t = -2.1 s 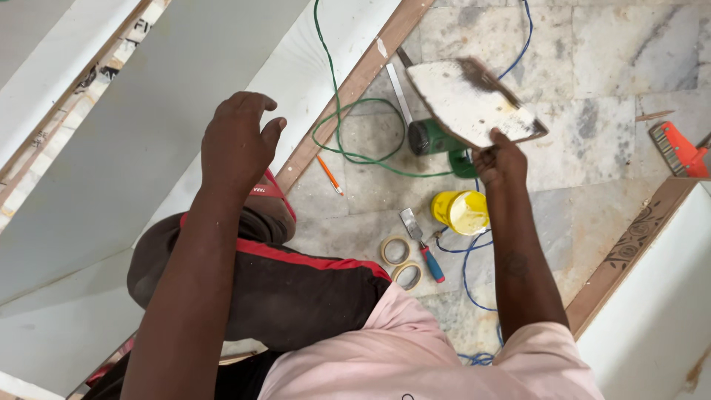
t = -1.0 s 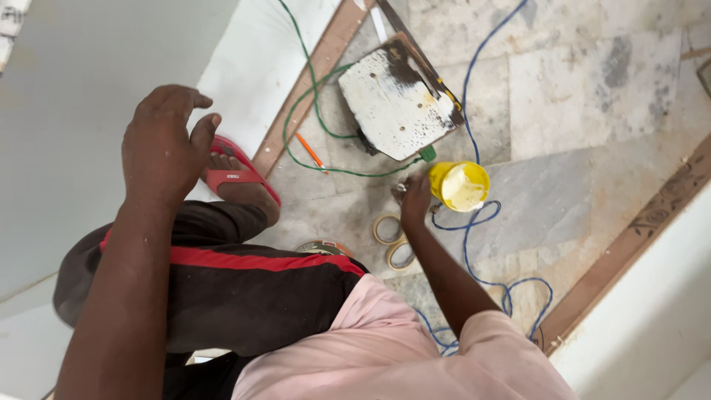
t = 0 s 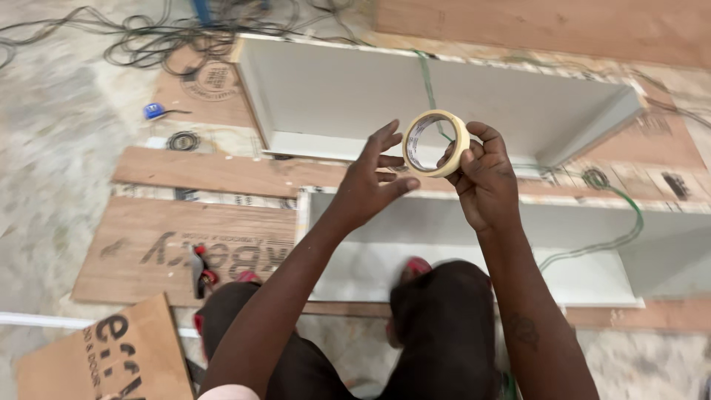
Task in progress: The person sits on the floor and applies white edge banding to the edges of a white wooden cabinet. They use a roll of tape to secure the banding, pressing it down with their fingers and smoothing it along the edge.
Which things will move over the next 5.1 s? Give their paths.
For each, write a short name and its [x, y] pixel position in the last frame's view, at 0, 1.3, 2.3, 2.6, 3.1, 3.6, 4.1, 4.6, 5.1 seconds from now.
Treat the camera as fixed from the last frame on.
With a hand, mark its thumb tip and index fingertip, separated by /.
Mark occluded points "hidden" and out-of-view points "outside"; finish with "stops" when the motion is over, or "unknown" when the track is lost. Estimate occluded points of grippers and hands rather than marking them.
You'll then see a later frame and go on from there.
roll of cream masking tape: [435, 143] [308, 71] [306, 99] [282, 85] [282, 93] [290, 95] [297, 92] [295, 95] [299, 102]
left hand: [416, 185]/[393, 128] [295, 91]/[282, 75] [292, 124]/[285, 110] [269, 96]/[270, 99] [255, 93]/[274, 109] [272, 97]/[284, 111] [282, 96]/[289, 106] [286, 102]/[290, 113] [290, 105]/[295, 112]
right hand: [466, 149]/[468, 128] [309, 85]/[324, 46] [322, 71]/[308, 66] [288, 124]/[290, 96] [294, 125]/[291, 110] [297, 128]/[294, 111] [298, 121]/[301, 113] [299, 127]/[302, 111] [301, 131]/[308, 117]

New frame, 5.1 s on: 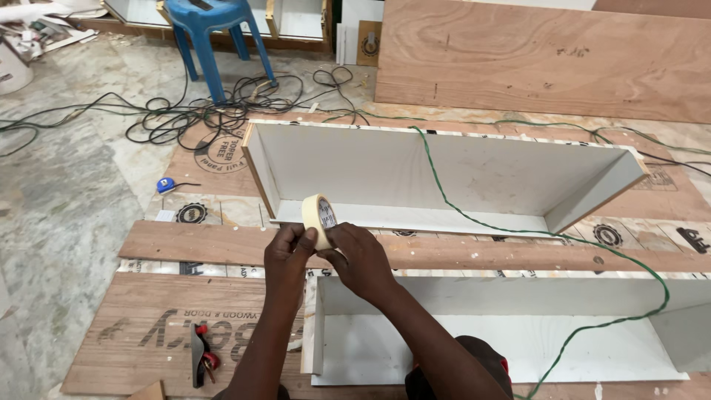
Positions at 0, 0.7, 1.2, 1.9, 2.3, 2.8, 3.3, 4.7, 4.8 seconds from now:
roll of cream masking tape: [319, 222] [351, 200] [349, 200] [337, 208] [336, 216] [329, 206] [332, 207] [321, 249] [322, 249]
left hand: [313, 230]/[316, 234] [288, 210]/[284, 212] [317, 221]/[313, 220] [341, 232]/[342, 219] [314, 220]/[335, 225] [332, 229]/[326, 214] [326, 228]/[318, 225] [295, 228]/[298, 232] [300, 236]/[298, 236]
right hand: [321, 253]/[328, 241] [349, 232]/[350, 221] [340, 233]/[349, 223] [343, 236]/[341, 225] [341, 238]/[335, 230] [339, 238]/[340, 228] [340, 237]/[341, 226] [316, 271]/[321, 242] [317, 267]/[319, 239]

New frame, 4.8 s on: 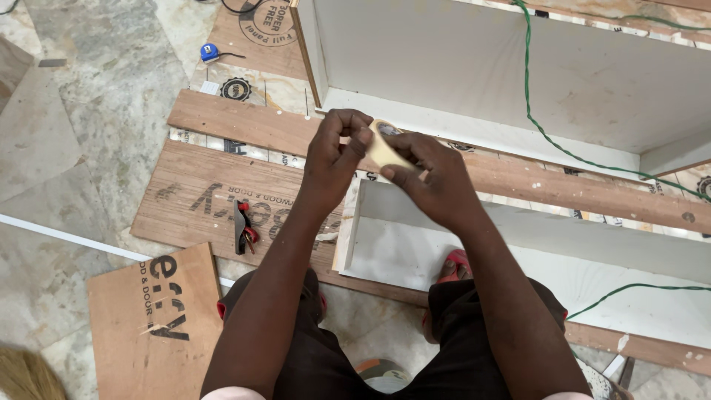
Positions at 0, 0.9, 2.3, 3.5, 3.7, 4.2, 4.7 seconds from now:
roll of cream masking tape: [391, 150] [412, 195] [411, 211] [407, 210] [402, 204] [390, 193] hidden
left hand: [366, 130]/[363, 129] [335, 155]/[327, 159] [364, 155]/[355, 150] [355, 171]/[351, 168] [353, 170]/[349, 169] [347, 171]/[342, 171] [346, 171]/[342, 175]
right hand: [382, 171]/[388, 137] [396, 189]/[393, 176] [412, 192]/[409, 194] [390, 190]/[393, 196] [387, 188]/[394, 189] [379, 183]/[387, 187] [379, 184]/[395, 183]

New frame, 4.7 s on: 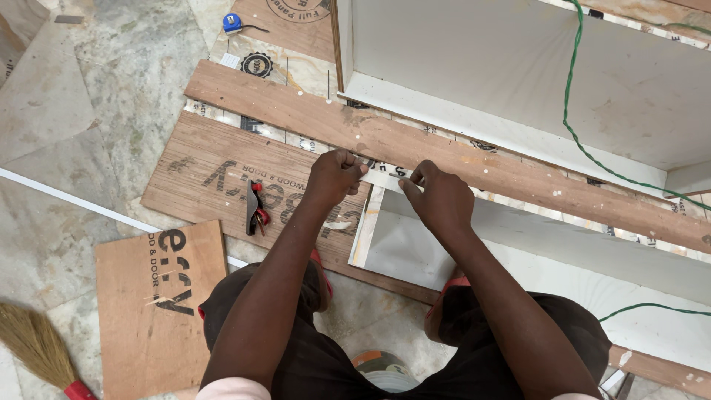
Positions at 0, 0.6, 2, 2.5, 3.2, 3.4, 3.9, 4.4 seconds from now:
right hand: [402, 183]/[418, 184] [401, 185]/[418, 186] [385, 183]/[395, 187] [385, 183]/[395, 189] [386, 188]/[394, 180] [387, 191]/[392, 182] [390, 193]/[391, 182] [402, 203]/[388, 182]

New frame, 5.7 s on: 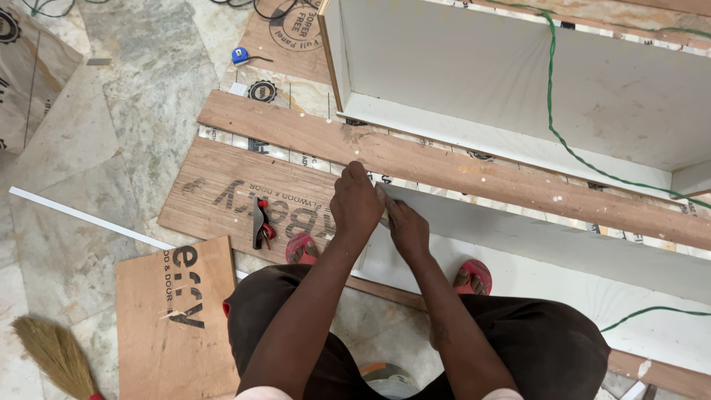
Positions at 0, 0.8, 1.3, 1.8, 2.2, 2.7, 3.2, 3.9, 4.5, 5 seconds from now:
roll of cream masking tape: hidden [390, 227] [381, 246] [393, 233] [388, 227] [385, 234] [385, 229] [393, 234] [417, 228] [415, 232]
left hand: [381, 189]/[360, 176] [375, 191]/[360, 175] [367, 190]/[358, 176] [380, 177]/[360, 176] [381, 191]/[363, 183] [365, 180]/[362, 177] [370, 184]/[360, 177] [359, 182]/[353, 176] [363, 239]/[353, 231] [372, 240]/[355, 226]
right hand: [391, 214]/[384, 199] [385, 202]/[381, 210] [379, 227]/[385, 224] [394, 233]/[413, 216] [379, 233]/[393, 212] [378, 236]/[390, 219] [376, 232]/[388, 215] [386, 221]/[391, 213] [409, 207]/[409, 205] [404, 215]/[405, 211]

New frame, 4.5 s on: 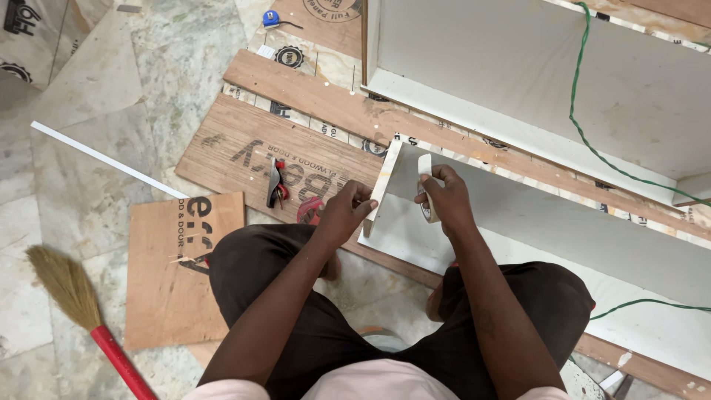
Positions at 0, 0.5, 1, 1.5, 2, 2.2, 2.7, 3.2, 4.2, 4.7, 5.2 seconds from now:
roll of cream masking tape: [428, 198] [425, 202] [427, 205] [430, 217] [423, 219] [422, 219] [421, 220] [424, 220] [403, 239] [396, 228] [391, 227]
left hand: [375, 203]/[366, 196] [385, 203]/[369, 189] [377, 215]/[359, 190] [366, 227]/[350, 203] [375, 215]/[364, 205] [374, 216]/[364, 205] [374, 218]/[362, 202] [374, 219]/[360, 198] [383, 224]/[376, 216] [363, 202]/[354, 206] [368, 209]/[362, 208]
right hand: [423, 176]/[422, 176] [417, 183]/[418, 181] [420, 187]/[420, 185] [416, 199]/[416, 201] [409, 200]/[410, 203] [409, 200]/[409, 203] [409, 201]/[409, 203] [412, 200]/[412, 202] [392, 226]/[387, 216] [383, 217]/[385, 213] [378, 218]/[381, 216]

